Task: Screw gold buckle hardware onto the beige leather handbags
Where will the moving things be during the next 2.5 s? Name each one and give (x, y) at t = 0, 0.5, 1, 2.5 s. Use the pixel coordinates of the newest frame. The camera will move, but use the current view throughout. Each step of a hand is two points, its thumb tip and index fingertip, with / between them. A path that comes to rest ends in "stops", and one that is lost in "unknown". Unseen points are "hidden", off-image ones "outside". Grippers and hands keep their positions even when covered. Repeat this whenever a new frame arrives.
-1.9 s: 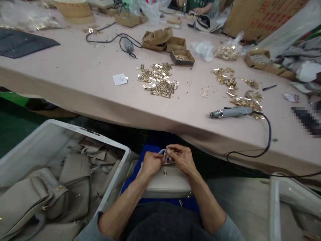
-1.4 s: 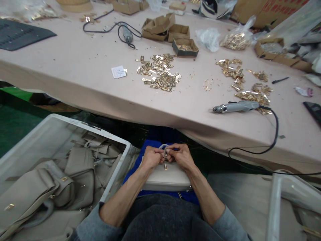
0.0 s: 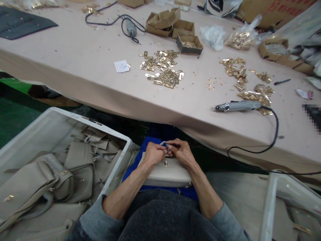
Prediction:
beige leather handbag: (166, 171) (167, 171) (169, 171) (173, 176)
left hand: (166, 152)/(168, 152) (166, 152)/(169, 152) (171, 151)/(172, 150) (174, 152)/(174, 157)
right hand: (168, 146)/(166, 144) (171, 152)/(166, 149) (175, 152)/(171, 147) (174, 149)/(171, 148)

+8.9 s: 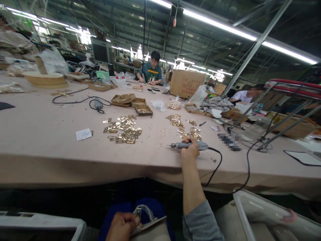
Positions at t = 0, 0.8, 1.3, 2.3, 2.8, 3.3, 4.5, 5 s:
beige leather handbag: (152, 233) outside outside stops
gold buckle: (138, 214) (139, 216) (138, 219) (138, 223) stops
grey corded electric screwdriver: (190, 145) (169, 191) (165, 196) (165, 197) (168, 194) (168, 194) (168, 195) (163, 204)
right hand: (191, 136)/(194, 140) (163, 182)/(166, 182) (158, 187)/(161, 187) (156, 190)/(158, 190) (161, 186)/(164, 186) (162, 185)/(164, 185) (161, 186)/(164, 187) (149, 196)/(153, 195)

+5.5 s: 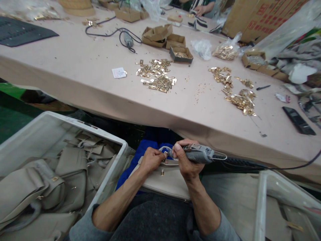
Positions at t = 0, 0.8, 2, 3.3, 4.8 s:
grey corded electric screwdriver: (193, 153) (191, 155) (191, 153) (175, 144) (205, 145)
right hand: (177, 146)/(181, 146) (173, 149)/(176, 149) (175, 146)/(178, 146) (160, 143)/(165, 142) (191, 137)/(195, 138)

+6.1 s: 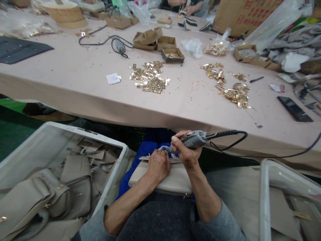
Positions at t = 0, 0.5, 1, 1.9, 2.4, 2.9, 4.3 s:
grey corded electric screwdriver: (189, 141) (188, 143) (197, 140) (173, 142) (172, 141) (172, 142) (190, 142)
right hand: (173, 137)/(177, 137) (173, 139)/(177, 140) (182, 133)/(187, 134) (169, 152)/(169, 148) (169, 152)/(168, 149) (169, 152)/(168, 148) (176, 136)/(181, 134)

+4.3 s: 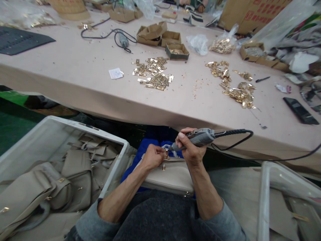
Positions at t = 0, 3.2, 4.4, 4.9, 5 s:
grey corded electric screwdriver: (193, 141) (230, 88) stops
right hand: (180, 134)/(184, 132) (241, 73)/(236, 80) (237, 75)/(237, 82) stops

